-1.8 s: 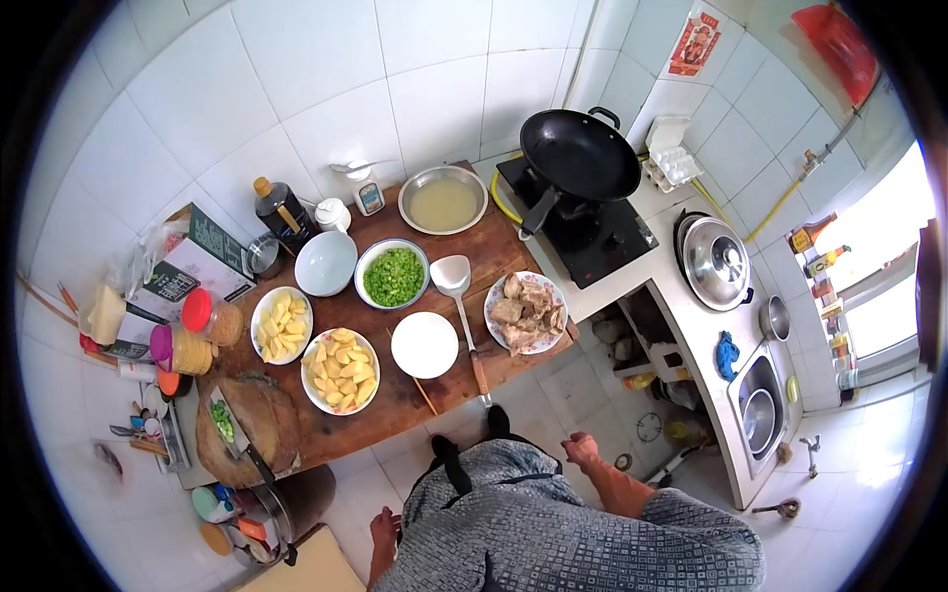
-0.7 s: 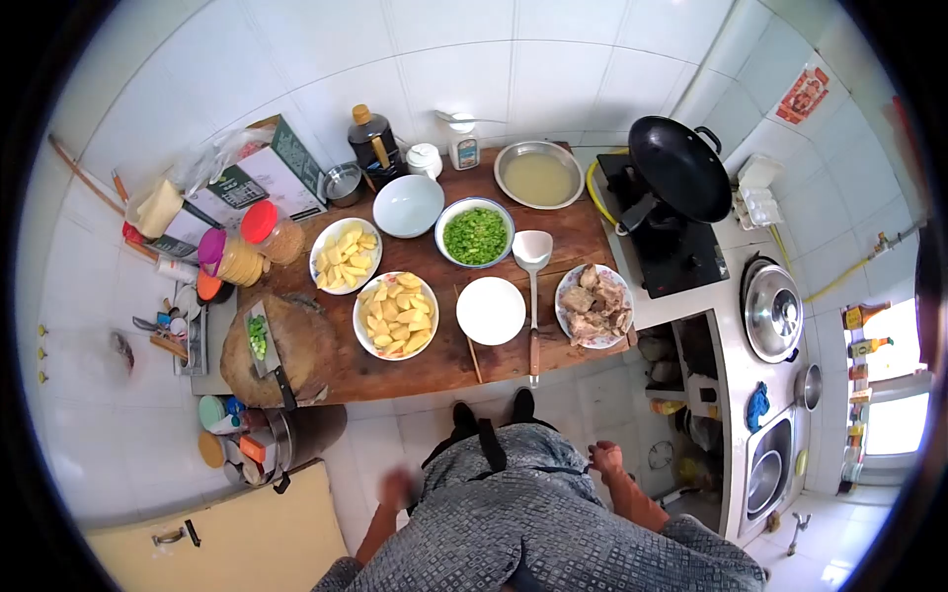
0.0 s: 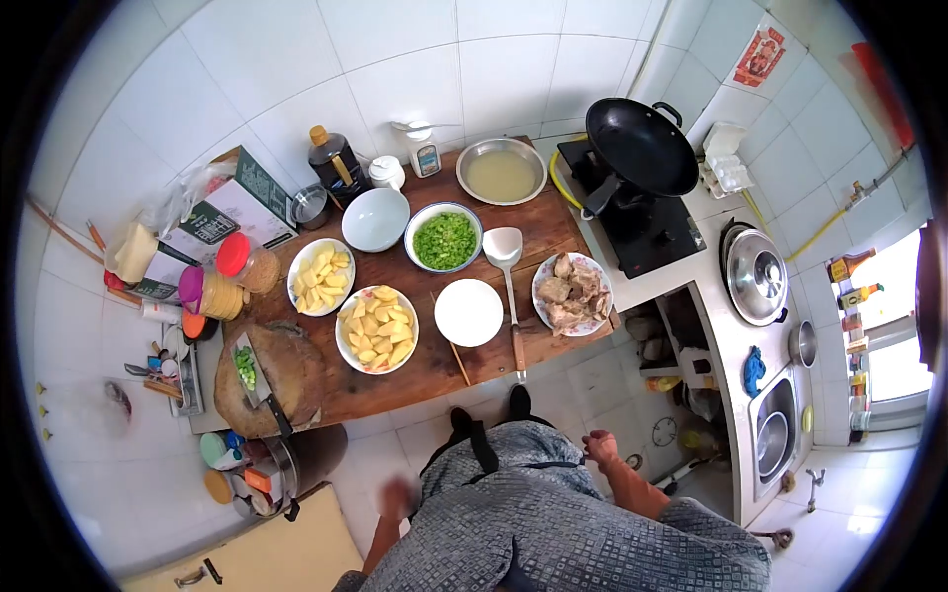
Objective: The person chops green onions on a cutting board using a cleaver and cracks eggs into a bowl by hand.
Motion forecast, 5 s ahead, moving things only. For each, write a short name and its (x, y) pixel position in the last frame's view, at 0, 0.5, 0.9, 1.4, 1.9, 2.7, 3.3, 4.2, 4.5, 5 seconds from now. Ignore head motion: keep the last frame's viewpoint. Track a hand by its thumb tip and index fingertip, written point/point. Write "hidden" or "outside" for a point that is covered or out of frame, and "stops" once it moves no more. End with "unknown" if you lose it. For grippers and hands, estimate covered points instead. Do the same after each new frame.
small white bowl: hidden hidden hidden hidden (612, 275) (612, 275) (591, 265) (638, 325) (689, 368) (728, 376)
left hand: (407, 487)/(405, 485) (405, 485)/(402, 479) (396, 456)/(397, 463) (473, 449)/(465, 456) (579, 370)/(566, 376) (593, 277)/(584, 288) (572, 262)/(567, 261) (618, 329)/(613, 326) (666, 364)/(662, 360) (710, 374)/(706, 366)
right hand: (582, 438)/(587, 433) (584, 443)/(589, 441) (588, 497)/(593, 495) (628, 487)/(624, 486) (602, 544)/(596, 545) (602, 507)/(596, 512) (599, 517)/(594, 519) (600, 516)/(595, 517) (645, 477)/(638, 478) (715, 395)/(705, 392)

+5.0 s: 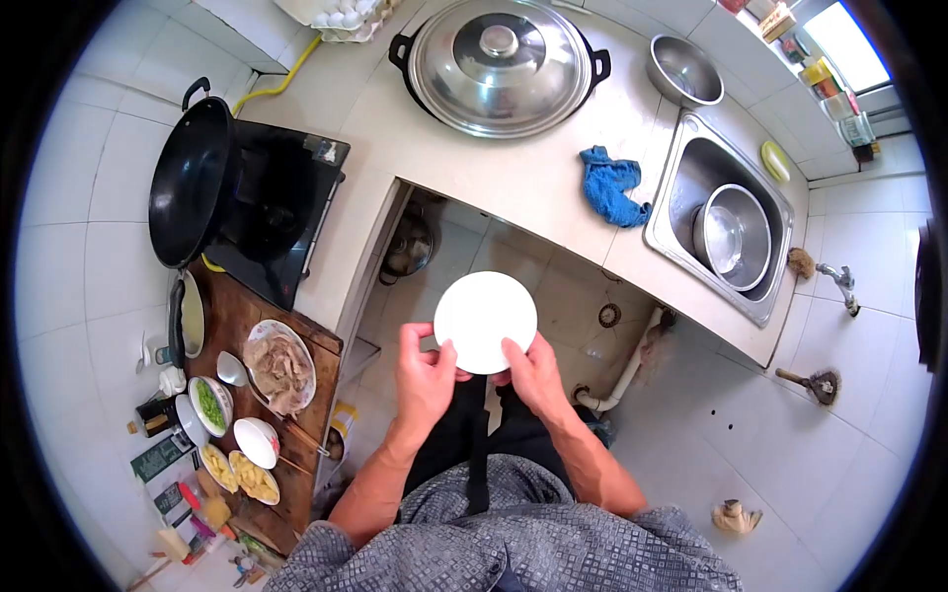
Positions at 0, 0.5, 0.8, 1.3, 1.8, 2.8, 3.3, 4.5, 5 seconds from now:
small white bowl: (484, 321) (550, 329) (465, 192) (456, 155) (476, 159) stops
egg carton with green-labelled lid: (341, 13) (341, 13) (341, 13) (341, 13) (341, 13) (341, 13) outside outside outside
left hand: (451, 341)/(438, 331) (415, 378)/(409, 354) (371, 346)/(367, 326) (388, 291)/(382, 283) (399, 257)/(390, 256) (284, 41)/(281, 48) outside/(284, 2) outside/(352, 2) outside/(402, 11)
right hand: (507, 339)/(502, 331) (564, 359)/(558, 357) (491, 218)/(486, 225) (483, 173)/(480, 183) (506, 169)/(509, 182) outside outside outside outside

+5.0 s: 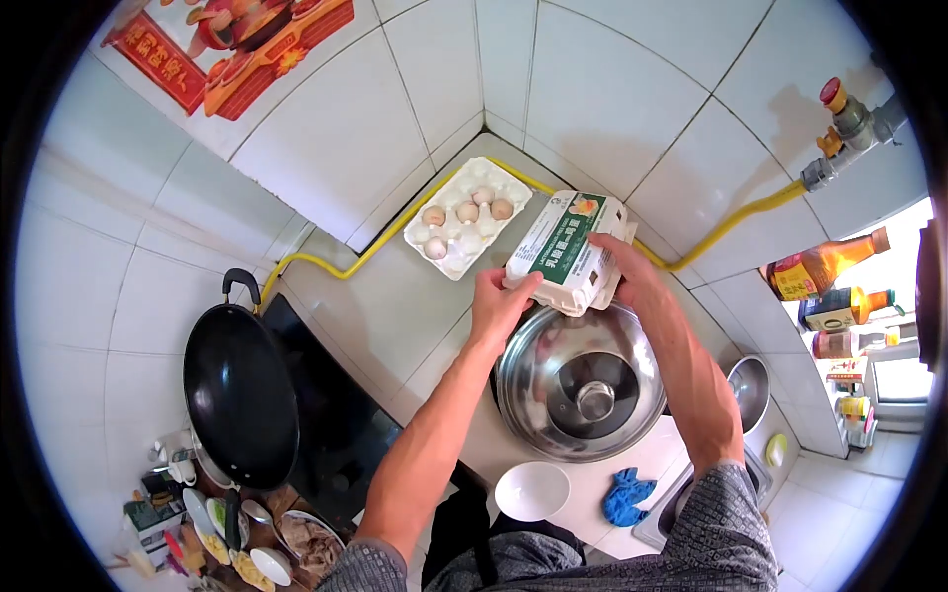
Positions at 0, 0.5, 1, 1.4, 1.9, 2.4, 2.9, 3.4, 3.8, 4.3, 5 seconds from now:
egg carton with green-labelled lid: (569, 249) (553, 245) (544, 245) stops
pale egg: (436, 247) (434, 247) (434, 245) (452, 268) (562, 481) (586, 530) (583, 565) (567, 545) (558, 539) (549, 539) (546, 541)
left hand: (538, 274)/(513, 274) (446, 256)/(428, 243) (444, 256)/(429, 241) (451, 274)/(440, 260) (557, 470)/(553, 443) (520, 541)/(518, 519) (551, 563)/(569, 537) (556, 529)/(565, 509) (548, 521)/(555, 504) (539, 519)/(544, 503) (529, 516)/(543, 500)
right hand: (591, 237)/(584, 237) (569, 237)/(571, 233) (553, 240)/(565, 231) (563, 241)/(574, 238) (572, 481)/(580, 443) (574, 516)/(597, 509) (597, 547)/(588, 532) (562, 530)/(567, 505) (556, 526)/(561, 502) (548, 525)/(548, 504) (556, 529)/(555, 504)

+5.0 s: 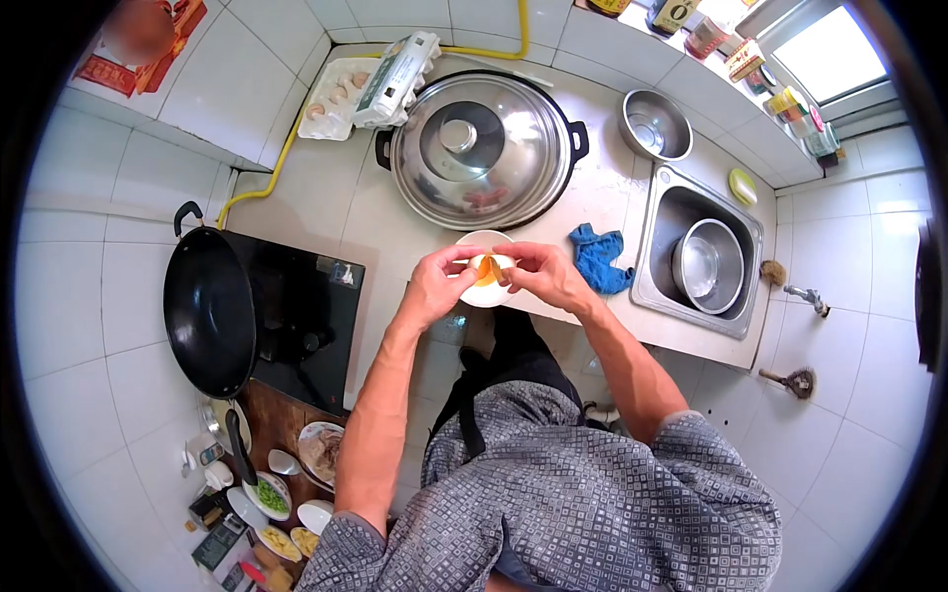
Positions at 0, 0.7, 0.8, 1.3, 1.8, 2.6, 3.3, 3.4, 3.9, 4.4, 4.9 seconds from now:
pale egg: (489, 269) (492, 263) (493, 261) (491, 260) (510, 274) (626, 458) hidden hidden hidden hidden hidden
light brown egg: (315, 111) (315, 111) (315, 111) (315, 111) (315, 111) (315, 111) (315, 111) (315, 111) (317, 111) (314, 111) (465, 184)
left hand: (474, 272)/(481, 252) (474, 264)/(482, 245) (471, 263)/(479, 244) (465, 262)/(474, 244) (501, 280)/(502, 257) (473, 308)/(475, 290) (393, 260)/(392, 244) (376, 230)/(374, 219) (318, 115)/(308, 103) (318, 115)/(306, 111) (475, 188)/(457, 174)
right hand: (508, 273)/(497, 253) (519, 266)/(502, 245) (521, 265)/(503, 243) (530, 263)/(512, 245) (531, 277)/(515, 258) (631, 465)/(629, 454) (618, 348)/(617, 341) (608, 303)/(608, 293) (600, 281)/(599, 277) (614, 286)/(613, 284) (550, 252)/(554, 210)

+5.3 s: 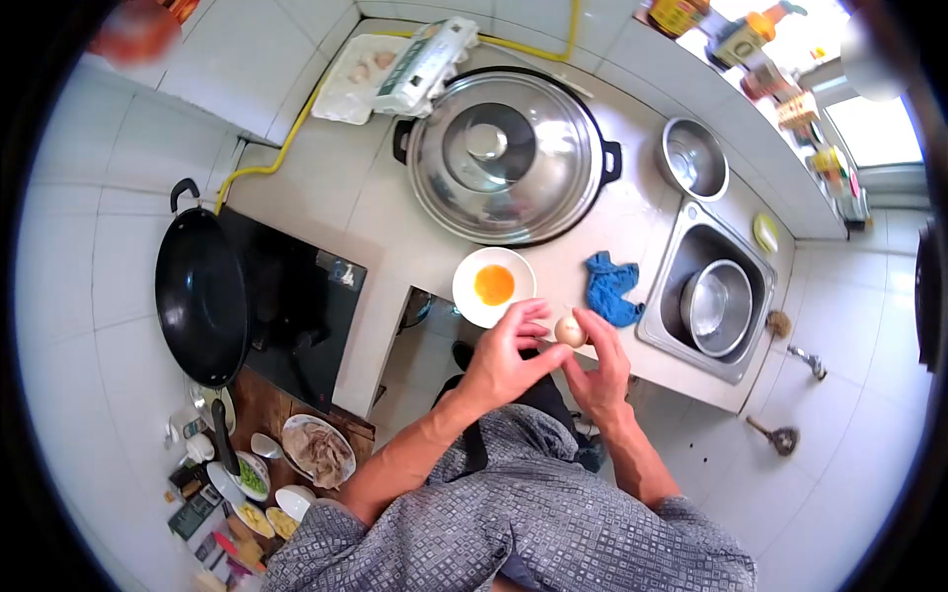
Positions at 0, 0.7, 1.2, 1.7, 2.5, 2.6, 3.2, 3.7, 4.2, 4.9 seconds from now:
light brown egg: (570, 330) (569, 299) (568, 295) (549, 304) (517, 297) stops
left hand: (563, 349)/(546, 307) (495, 352)/(482, 322) (517, 333)/(507, 307) (543, 312)/(555, 283) (515, 301)/(513, 285) (514, 299)/(512, 283) (510, 297)/(509, 282) (498, 287)/(504, 275) (493, 278)/(502, 274) (487, 278)/(497, 271)
right hand: (565, 346)/(581, 313) (559, 305)/(579, 284) (560, 305)/(579, 283) (565, 292)/(545, 290) (523, 303)/(522, 283) (522, 300)/(521, 281) (522, 302)/(516, 283) (534, 305)/(521, 286) stops

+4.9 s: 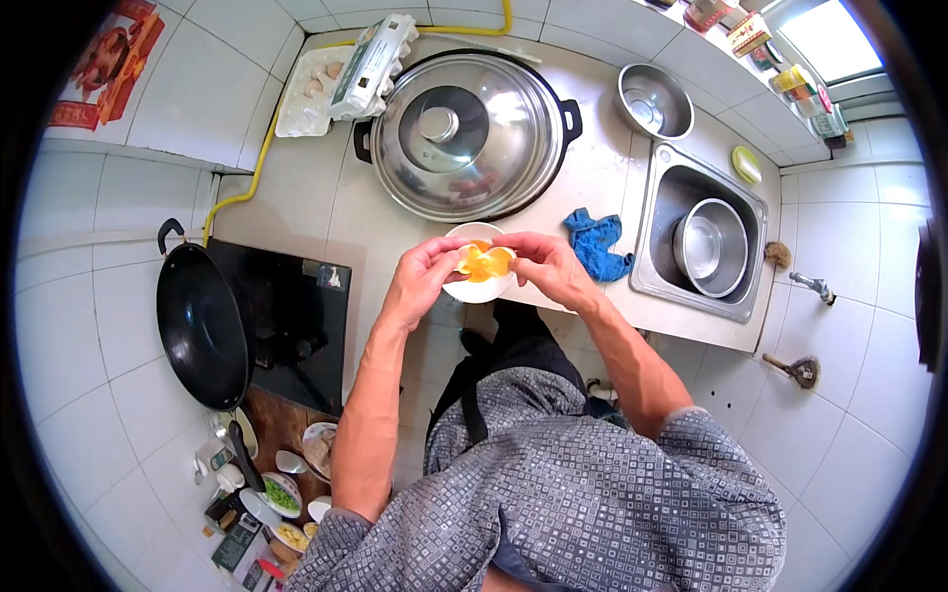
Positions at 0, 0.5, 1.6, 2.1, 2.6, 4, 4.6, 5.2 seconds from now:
light brown egg: (486, 260) (492, 258) (487, 259) (480, 265) (513, 289) hidden hidden hidden
beige egg: (314, 86) (314, 86) (314, 86) (314, 86) (314, 86) (314, 86) (312, 85) (348, 88)
left hand: (458, 252)/(469, 244) (465, 257)/(472, 247) (456, 259)/(463, 246) (457, 260)/(468, 250) (493, 286)/(495, 271) (339, 162)/(336, 156) (323, 90)/(307, 86) (348, 92)/(336, 88)
right hand: (513, 267)/(495, 248) (524, 265)/(507, 239) (519, 269)/(507, 239) (501, 274)/(491, 247) (532, 298)/(521, 270) (656, 388)/(647, 387) (674, 382)/(667, 391) (654, 316)/(655, 313)

